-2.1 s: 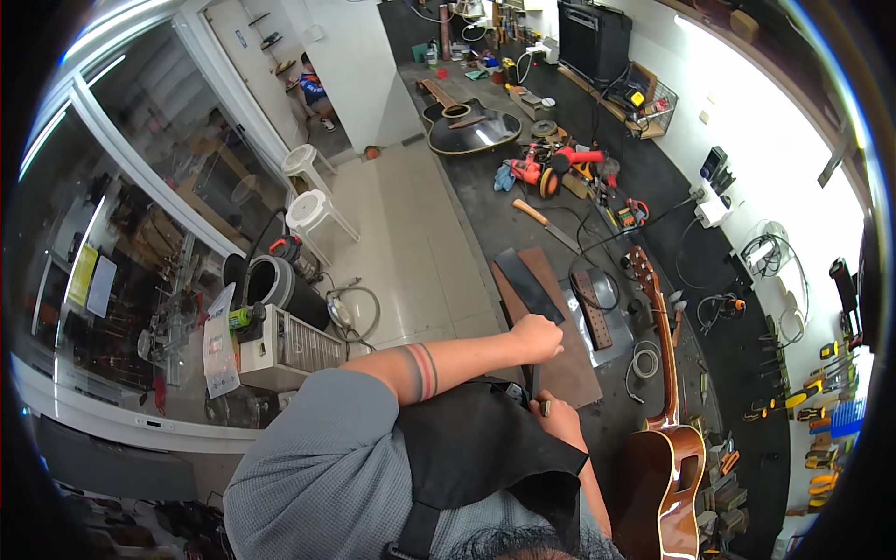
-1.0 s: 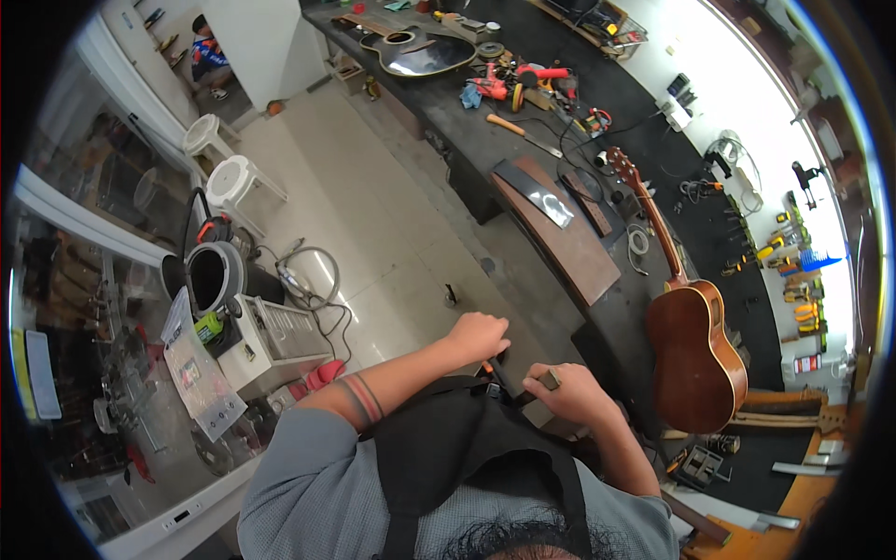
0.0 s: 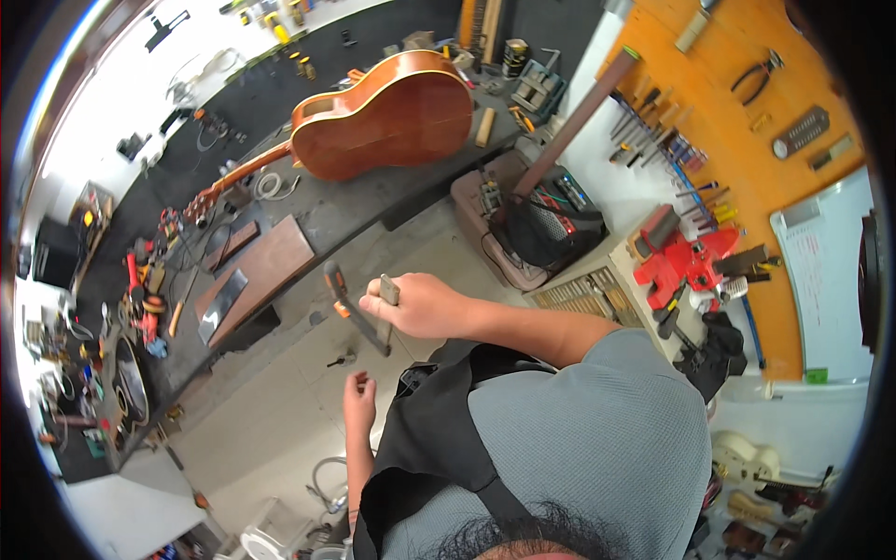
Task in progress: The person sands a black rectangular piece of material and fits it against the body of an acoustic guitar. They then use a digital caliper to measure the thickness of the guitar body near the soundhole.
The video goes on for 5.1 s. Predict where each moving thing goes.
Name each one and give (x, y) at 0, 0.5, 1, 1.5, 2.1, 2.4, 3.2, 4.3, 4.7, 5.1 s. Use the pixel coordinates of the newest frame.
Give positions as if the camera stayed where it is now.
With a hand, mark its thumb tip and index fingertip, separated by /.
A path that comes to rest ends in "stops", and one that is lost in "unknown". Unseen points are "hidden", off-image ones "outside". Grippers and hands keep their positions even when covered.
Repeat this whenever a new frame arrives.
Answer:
metal bar clamp with black and orange handle: (367, 319) (531, 175) (518, 88) (502, 79) (501, 92) (508, 99) (487, 59) (487, 59) (487, 59) hidden
black marble-patterned plastic sheet: (241, 235) (241, 235) (241, 235) (241, 235) (241, 235) (241, 235) (241, 235) (270, 299) (253, 315) (242, 393)
left hand: (372, 383)/(365, 375) (387, 380)/(380, 375) (393, 305)/(387, 303) (402, 364)/(392, 365) (397, 325)/(388, 327) (408, 358)/(402, 361) (363, 357)/(361, 360) (262, 312)/(266, 311) (262, 347)/(267, 345) (299, 461)/(295, 460)
right hand: (367, 303)/(378, 309) (546, 114)/(549, 134) (533, 39)/(533, 49) (515, 28)/(517, 39) (527, 45)/(526, 52) (540, 53)/(543, 59) (413, 79)/(407, 76) (294, 239)/(309, 261) (286, 220)/(300, 244) (291, 221)/(308, 240)

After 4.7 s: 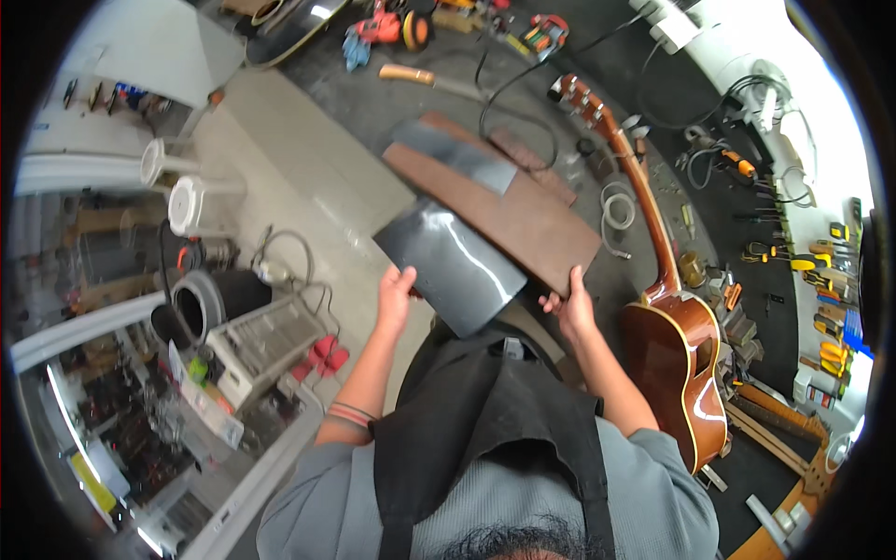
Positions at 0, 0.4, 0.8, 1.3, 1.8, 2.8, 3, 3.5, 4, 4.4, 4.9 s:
black marble-patterned plastic sheet: (451, 266) (342, 313) (307, 422) (315, 442) (317, 418) (269, 468) (263, 505) (271, 531) (251, 544) (237, 536) (268, 540)
left hand: (412, 264)/(416, 268) (296, 348)/(295, 341) (280, 455)/(279, 448) (291, 424)/(295, 413) (306, 420)/(284, 404) (285, 478)/(289, 450) (266, 490)/(271, 470) (257, 524)/(255, 499) (240, 523)/(235, 498) (237, 500)/(231, 469) (249, 475)/(253, 460)
right hand: (581, 265)/(551, 281) (579, 260)/(556, 277) (574, 251)/(573, 285) (314, 441)/(314, 422) (299, 452)/(304, 441) (318, 507)/(284, 494) (315, 500)/(272, 489) (248, 381)/(260, 376) (311, 422)/(319, 416) (321, 489)/(296, 471) (325, 536)/(313, 532)

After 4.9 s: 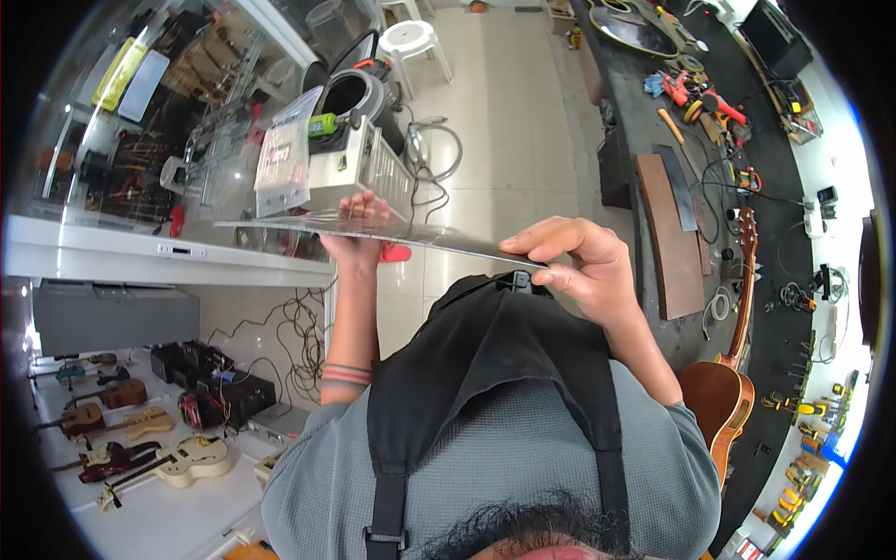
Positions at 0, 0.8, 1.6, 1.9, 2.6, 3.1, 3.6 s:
black marble-patterned plastic sheet: (385, 235) (383, 248) (401, 179) (381, 143) (394, 140) (429, 114) (444, 120)
left hand: (304, 218)/(341, 206) (297, 217)/(318, 205) (344, 218)/(355, 200) (329, 197)/(350, 179) (319, 211)/(342, 186) (323, 190)/(347, 158) (341, 189)/(366, 161)
right hand: (528, 279)/(532, 257) (526, 258)/(530, 239) (524, 159)/(537, 131) (440, 152)/(434, 105) (529, 85)/(521, 99) (582, 92)/(602, 95) (594, 106)/(627, 115)

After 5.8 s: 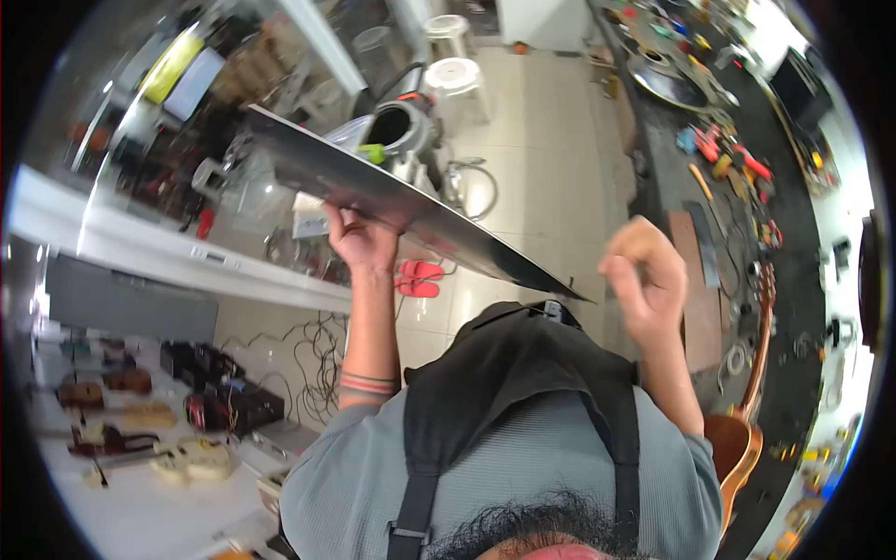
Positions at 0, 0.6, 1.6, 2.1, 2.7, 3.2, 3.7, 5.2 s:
black marble-patterned plastic sheet: (399, 203) (493, 214) (625, 191) (515, 137) (481, 41) outside outside outside
left hand: (317, 207)/(342, 191) (369, 203)/(383, 180) (521, 204)/(497, 217) (429, 117)/(429, 113) (420, 24)/(420, 16) outside outside outside
right hand: (603, 258)/(616, 262) (603, 232)/(593, 195) (688, 180)/(704, 171) (585, 106)/(568, 78) (550, 26)/(560, 8) outside outside outside

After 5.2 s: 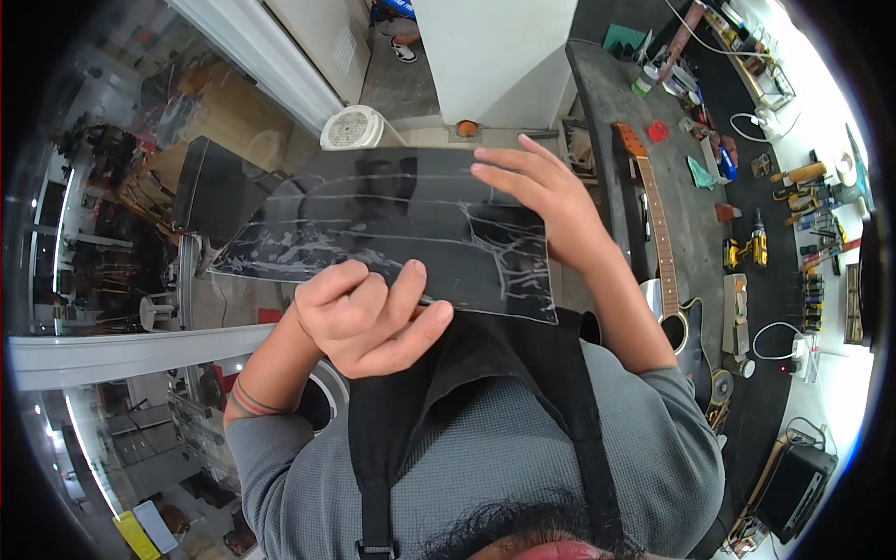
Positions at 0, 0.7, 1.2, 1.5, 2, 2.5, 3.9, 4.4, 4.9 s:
black marble-patterned plastic sheet: (399, 228) (512, 165) (487, 181) (434, 159) (462, 86) (541, 8) (636, 27) (632, 28) hidden
left hand: (422, 296)/(439, 298) (458, 263)/(478, 243) (427, 251)/(443, 233) (347, 194)/(350, 177) (413, 171)/(410, 160) (480, 56)/(477, 51) (604, 38)/(591, 33) (553, 167)/(555, 162) (568, 317)/(562, 325)
right hand: (514, 215)/(483, 171) (576, 163)/(573, 146) (546, 170)/(552, 137) (512, 185)/(517, 172) (525, 116)/(529, 121) (614, 72)/(611, 80) (495, 266)/(479, 267) (440, 309)/(451, 315) (404, 301)/(409, 305)

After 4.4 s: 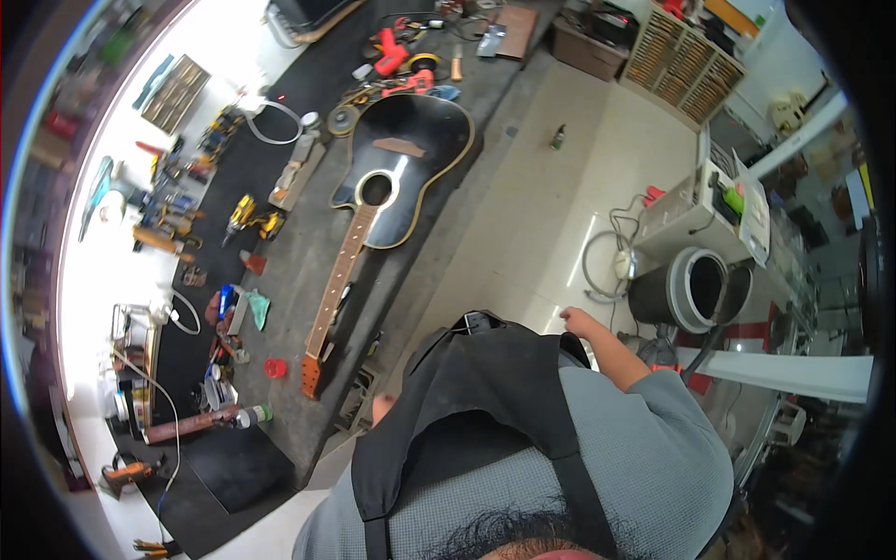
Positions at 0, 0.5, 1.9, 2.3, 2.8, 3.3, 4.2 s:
left hand: (399, 396)/(393, 399) (462, 260)/(469, 255) (565, 114)/(563, 115) (607, 58)/(606, 61) (636, 43)/(631, 44) (642, 47)/(638, 49) (666, 36)/(662, 37)
right hand: (568, 323)/(560, 312) (592, 345)/(588, 339) (687, 92)/(681, 88) (700, 155)/(699, 161) (719, 79)/(718, 79) (721, 15)/(720, 15) (731, 35)/(733, 39)

